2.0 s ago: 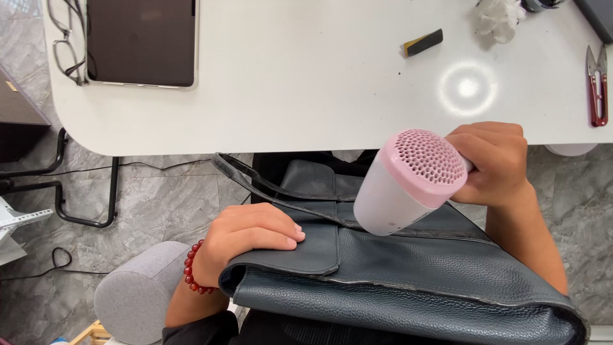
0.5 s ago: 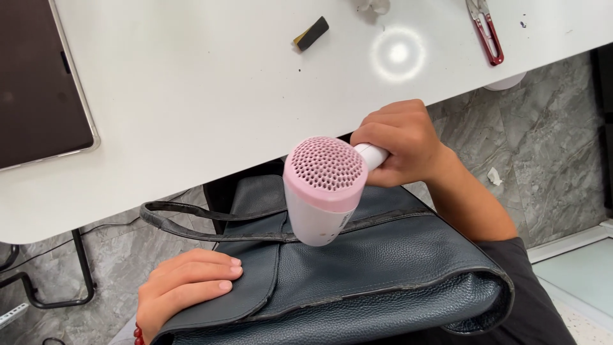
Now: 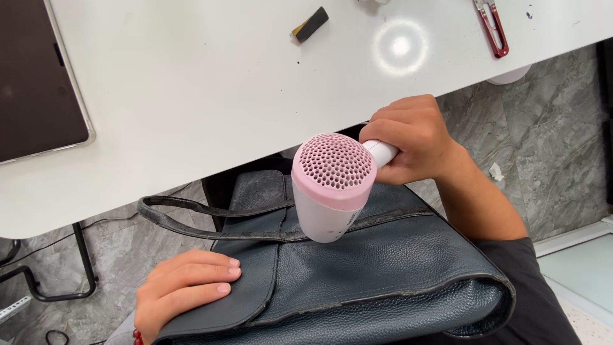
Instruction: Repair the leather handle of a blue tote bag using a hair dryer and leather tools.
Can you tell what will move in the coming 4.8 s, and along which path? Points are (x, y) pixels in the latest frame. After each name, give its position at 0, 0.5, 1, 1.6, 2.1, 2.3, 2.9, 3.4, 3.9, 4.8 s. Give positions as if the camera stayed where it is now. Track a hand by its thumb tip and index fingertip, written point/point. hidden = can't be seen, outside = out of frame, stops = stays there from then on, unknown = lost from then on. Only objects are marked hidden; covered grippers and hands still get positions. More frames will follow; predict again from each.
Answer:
pink and white hair dryer: (333, 184) (315, 196) (365, 209) (363, 222) (351, 229) (375, 220) (376, 217) (363, 214) (354, 247) (329, 244)
blue leather tote bag: (335, 268) (340, 277) (330, 258) (326, 249) (324, 247) (320, 248) (324, 252) (333, 262) (333, 262) (328, 260)
left hand: (218, 318)/(226, 279) (222, 313)/(225, 298) (258, 322)/(255, 308) (256, 316)/(263, 300) (259, 314)/(261, 300) (258, 314)/(259, 301) (250, 316)/(251, 279) (277, 271)/(298, 232) (295, 265)/(307, 237) (291, 260)/(302, 228)
right hand: (350, 162)/(366, 144) (338, 177)/(358, 148) (364, 194)/(368, 149) (356, 189)/(368, 156) (342, 193)/(356, 160) (367, 196)/(371, 157) (371, 203)/(374, 155) (353, 198)/(359, 155) (345, 203)/(351, 171) (326, 200)/(336, 168)

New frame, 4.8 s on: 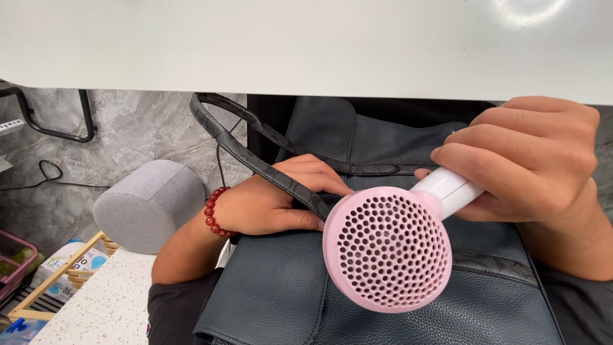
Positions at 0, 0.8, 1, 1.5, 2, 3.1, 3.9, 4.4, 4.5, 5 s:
pink and white hair dryer: (391, 245) (413, 241) (408, 235) (387, 252) (384, 249) (426, 248) (401, 204) (425, 160) (430, 156) (390, 228)
left hand: (324, 231)/(349, 198) (315, 232)/(336, 192) (306, 221)/(322, 180) (302, 216)/(314, 164) (299, 216)/(313, 167) stops
right hand: (406, 189)/(443, 155) (426, 195)/(455, 158) (419, 189)/(455, 155) (402, 197)/(438, 163) (400, 197)/(436, 163) (429, 214)/(467, 172) (409, 188)/(451, 145) (428, 154)/(469, 127) (430, 164)/(472, 131) (408, 190)/(444, 160)

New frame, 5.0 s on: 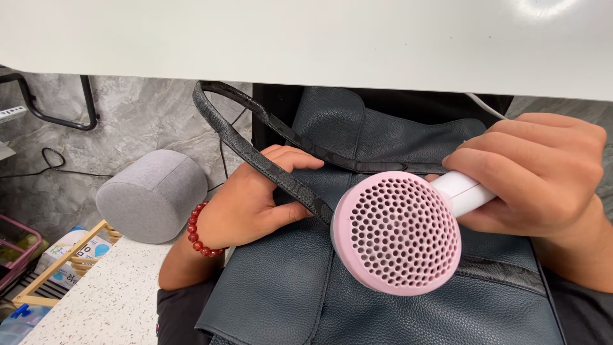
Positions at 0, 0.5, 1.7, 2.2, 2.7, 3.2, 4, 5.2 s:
pink and white hair dryer: (399, 230) (433, 203) (475, 221) (443, 203) (408, 173) (409, 159) outside (589, 73)
blue leather tote bag: (378, 244) (379, 245) (377, 247) (377, 247) (379, 246) (379, 243) (378, 224) (350, 237)
left hand: (306, 213)/(318, 167) (305, 214)/(318, 167) (306, 215)/(318, 171) (307, 216)/(319, 170) (306, 213)/(317, 173) (311, 222)/(315, 182) (286, 191)/(299, 186) (299, 212)/(312, 196)
right hand: (419, 191)/(458, 161) (434, 199)/(476, 152) (473, 200)/(504, 158) (440, 183)/(483, 151) (424, 155)/(460, 139) (435, 151)/(461, 138) (579, 99)/(612, 104) (360, 188)/(344, 157)

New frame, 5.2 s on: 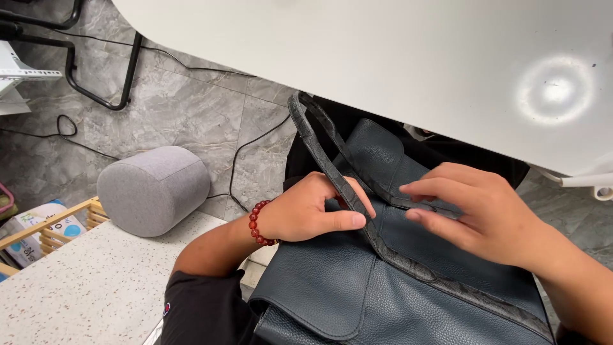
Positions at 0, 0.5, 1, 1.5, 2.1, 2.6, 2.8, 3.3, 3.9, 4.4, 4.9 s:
blue leather tote bag: (402, 259) (402, 258) (403, 258) (394, 262) (389, 274) (403, 263) (418, 259) (419, 255) (418, 258) (416, 254) (411, 248)
left hand: (362, 226)/(369, 216) (365, 225)/(362, 211) (353, 194)/(350, 201) (339, 188)/(343, 129) (375, 195)/(384, 153) (315, 162)/(335, 161) (333, 191)/(335, 162) (327, 192)/(329, 162) (326, 196)/(330, 167) (322, 198)/(327, 165) (318, 199)/(319, 157)
right hand: (413, 219)/(406, 191) (386, 245)/(381, 231) (386, 237)/(389, 232) (381, 243)/(381, 239) (381, 245)/(377, 237) (389, 225)/(380, 215) (399, 225)/(385, 209) (456, 219)/(448, 198) (436, 220)/(424, 195) (454, 222)/(449, 199) (515, 228)/(499, 193)

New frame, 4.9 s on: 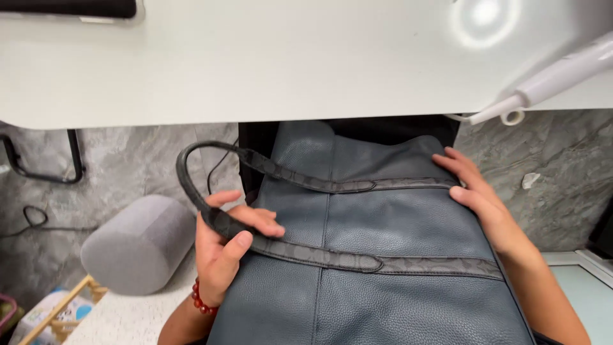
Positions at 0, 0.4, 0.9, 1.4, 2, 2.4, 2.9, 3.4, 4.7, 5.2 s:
blue leather tote bag: (359, 247) (370, 255) (366, 269) (399, 236) (400, 235) (405, 225) (404, 227) (402, 229) (433, 240) (445, 241)
left hand: (248, 235)/(238, 192) (255, 247)/(247, 207) (252, 201)/(236, 150) (281, 128)/(255, 97) (344, 249)/(352, 243) (341, 248)/(356, 250) (344, 251)/(358, 252) (344, 254)/(356, 257) (335, 244)/(333, 237) (326, 231)/(330, 241)
right hand: (458, 190)/(439, 157) (435, 172)/(412, 154) (423, 194)/(407, 178) (431, 202)/(426, 187) (424, 201)/(425, 183) (437, 229)/(431, 208) (447, 272)/(420, 255) (447, 272)/(417, 258) outside outside

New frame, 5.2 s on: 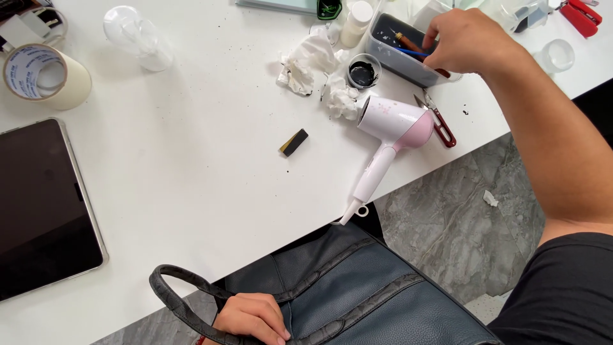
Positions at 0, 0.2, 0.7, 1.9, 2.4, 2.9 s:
blue leather tote bag: (359, 297) (355, 292) (353, 292) stops
thin blue brush: (414, 52) (412, 31) (398, 7) (368, 41) stops
wooden-handled awl: (408, 42) (408, 42) (414, 9) hidden hidden hidden
right hand: (433, 66)/(429, 46) (439, 45)/(445, 25) outside unknown

